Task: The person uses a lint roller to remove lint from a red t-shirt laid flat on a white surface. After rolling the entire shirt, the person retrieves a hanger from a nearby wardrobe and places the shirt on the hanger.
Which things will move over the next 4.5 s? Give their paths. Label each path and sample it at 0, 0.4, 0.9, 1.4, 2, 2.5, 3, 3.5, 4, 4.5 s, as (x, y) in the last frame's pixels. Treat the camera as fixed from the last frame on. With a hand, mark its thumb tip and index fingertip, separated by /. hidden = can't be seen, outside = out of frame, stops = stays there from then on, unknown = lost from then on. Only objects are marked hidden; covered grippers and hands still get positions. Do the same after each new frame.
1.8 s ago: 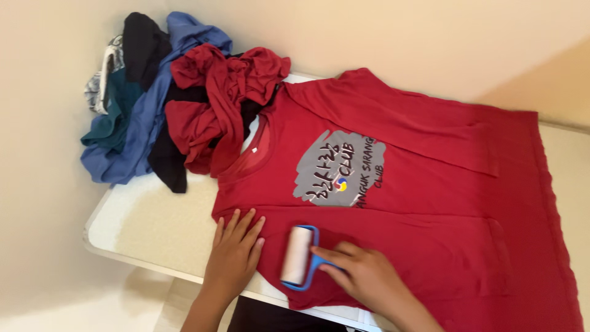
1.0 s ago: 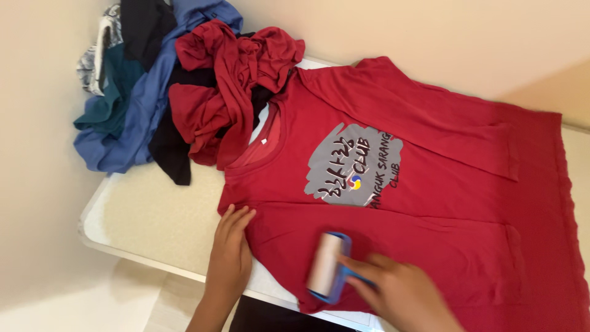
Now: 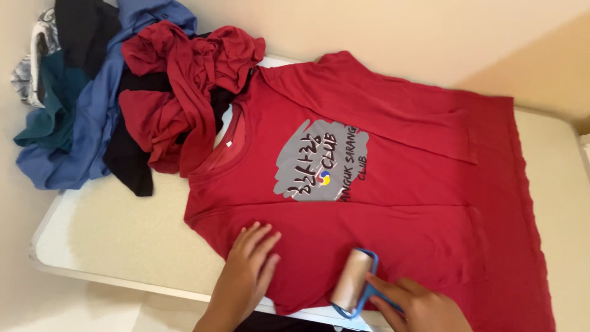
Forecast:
blue-handled lint roller: (357, 284) (263, 225) (323, 255) (251, 222) (392, 246) (423, 242) (462, 227) (449, 209) (412, 248) (390, 216)
red long-sleeved t-shirt with gray print: (378, 187) (378, 187) (378, 187) (378, 187) (378, 187) (378, 187) (388, 199) (385, 197) stops
left hand: (276, 256)/(276, 232) (236, 236)/(241, 219) (265, 256)/(268, 228) (223, 243)/(217, 223) (332, 270)/(330, 244) (342, 291)/(324, 234) (319, 236)/(302, 204) (323, 230)/(306, 196) (329, 253)/(328, 220) (326, 260)/(326, 223)
right hand: (378, 303)/(369, 275) (273, 237)/(270, 217) (340, 270)/(332, 245) (265, 236)/(261, 216) (399, 268)/(408, 249) (436, 263)/(442, 252) (466, 252)/(470, 248) (459, 230)/(469, 225) (423, 273)/(441, 253) (395, 234)/(402, 217)

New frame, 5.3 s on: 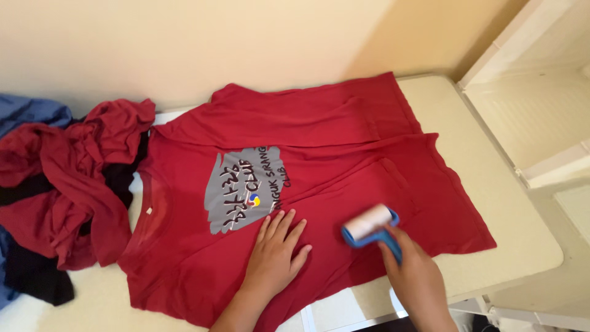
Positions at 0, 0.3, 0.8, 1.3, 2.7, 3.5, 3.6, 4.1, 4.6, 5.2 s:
blue-handled lint roller: (372, 228) (347, 191) (384, 245) (362, 186) (394, 193) (391, 188) (388, 176) (413, 245) (389, 183) (396, 240)
left hand: (309, 248)/(302, 220) (306, 248)/(301, 221) (308, 248)/(302, 221) (309, 249)/(303, 221) (335, 118)/(329, 98) (354, 234)/(348, 205) (356, 248)/(348, 213) (357, 254)/(343, 214) (357, 260)/(342, 216) (331, 243)/(329, 218)
right hand: (383, 247)/(392, 228) (358, 206)/(363, 194) (395, 269)/(401, 245) (369, 204)/(375, 188) (400, 222)/(410, 203) (399, 210)/(402, 194) (394, 196)/(398, 182) (420, 266)/(423, 244) (393, 198)/(399, 188) (407, 263)/(410, 245)

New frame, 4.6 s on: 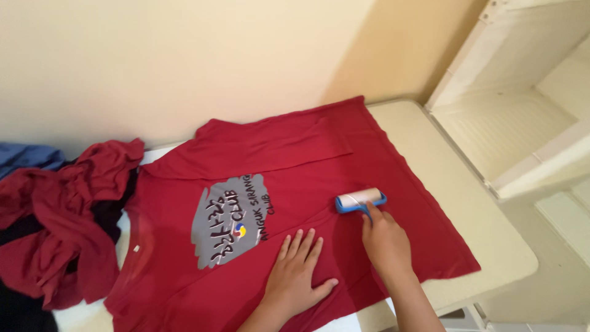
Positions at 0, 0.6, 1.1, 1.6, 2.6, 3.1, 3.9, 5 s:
blue-handled lint roller: (360, 201) (372, 258) (298, 229) (344, 283) (339, 280) (226, 269) (288, 283) (322, 280)
left hand: (334, 282)/(317, 238) (306, 267)/(303, 241) (241, 291)/(242, 268) (243, 292)/(243, 268) (221, 299)/(221, 282) (151, 322)/(145, 313) (144, 321)/(139, 312) (130, 328)/(125, 314)
right hand: (366, 216)/(371, 205) (384, 282)/(386, 262) (306, 248)/(305, 232) (359, 308)/(353, 282) (358, 297)/(357, 267) (246, 278)/(240, 260) (312, 290)/(296, 269) (345, 283)/(333, 267)

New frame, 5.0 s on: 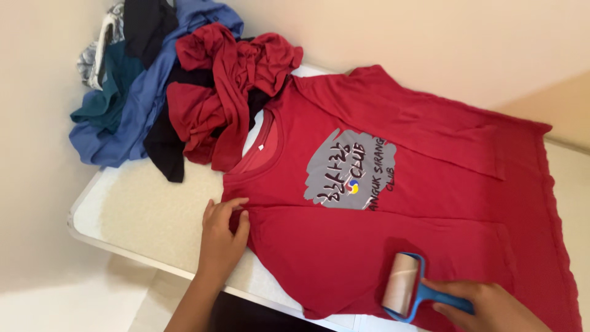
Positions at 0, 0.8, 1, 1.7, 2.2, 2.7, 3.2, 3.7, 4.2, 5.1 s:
blue-handled lint roller: (408, 288) (307, 247) (376, 268) (278, 242) (313, 260) (394, 291) (257, 259) (373, 298) (336, 270) (384, 293)
left hand: (245, 213)/(247, 200) (243, 210)/(243, 195) (249, 213)/(249, 200) (202, 204)/(210, 193) (206, 204)/(217, 196) (219, 203)/(224, 197) (210, 204)/(217, 198) (220, 206)/(221, 200) (224, 206)/(224, 202) (222, 204)/(220, 197)
right hand: (435, 308)/(425, 285) (332, 261)/(317, 236) (401, 285)/(389, 263) (300, 257)/(290, 234) (344, 279)/(327, 251) (428, 316)/(415, 292) (282, 276)/(268, 249) (399, 321)/(381, 288) (361, 294)/(349, 263) (409, 321)/(401, 287)

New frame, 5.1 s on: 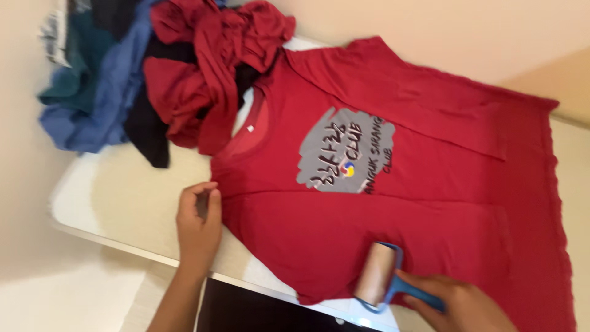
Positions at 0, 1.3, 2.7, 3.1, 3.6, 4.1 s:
blue-handled lint roller: (383, 278) (290, 229) (244, 192) (300, 220) (366, 255) (380, 263)
left hand: (216, 192)/(213, 184) (218, 193)/(211, 180) (207, 187)/(207, 176) (214, 193)/(219, 171) (271, 206)/(270, 185) (295, 221)/(278, 186)
right hand: (408, 305)/(401, 272) (310, 249)/(307, 225) (264, 210)/(259, 187) (321, 239)/(318, 217) (387, 280)/(384, 249) (406, 291)/(400, 259)

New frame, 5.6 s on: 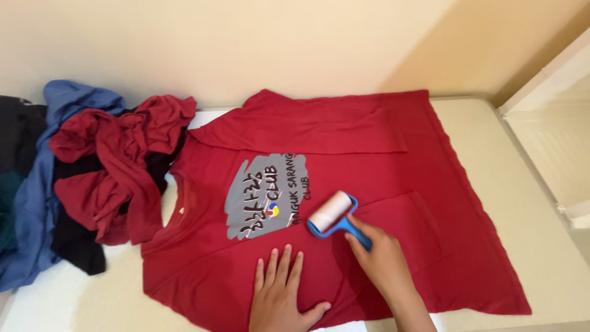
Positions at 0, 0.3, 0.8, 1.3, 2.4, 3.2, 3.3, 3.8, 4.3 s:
blue-handled lint roller: (336, 216) (340, 223) (391, 284) (361, 212) (401, 213) (429, 229) (424, 214) (444, 285) (449, 225)
left hand: (324, 305)/(296, 252) (322, 303)/(295, 250) (346, 300)/(328, 253) (350, 301)/(327, 249) (372, 297)/(351, 245) (387, 290)/(377, 248) (388, 290)/(378, 247) (401, 264)/(399, 233) (404, 265)/(400, 234)
right hand: (349, 236)/(354, 217) (356, 247)/(360, 226) (401, 315)/(411, 293) (371, 236)/(379, 216) (407, 236)/(418, 221) (435, 256)/(445, 240) (429, 236)/(439, 222) (450, 322)/(465, 305) (453, 251)/(466, 239)

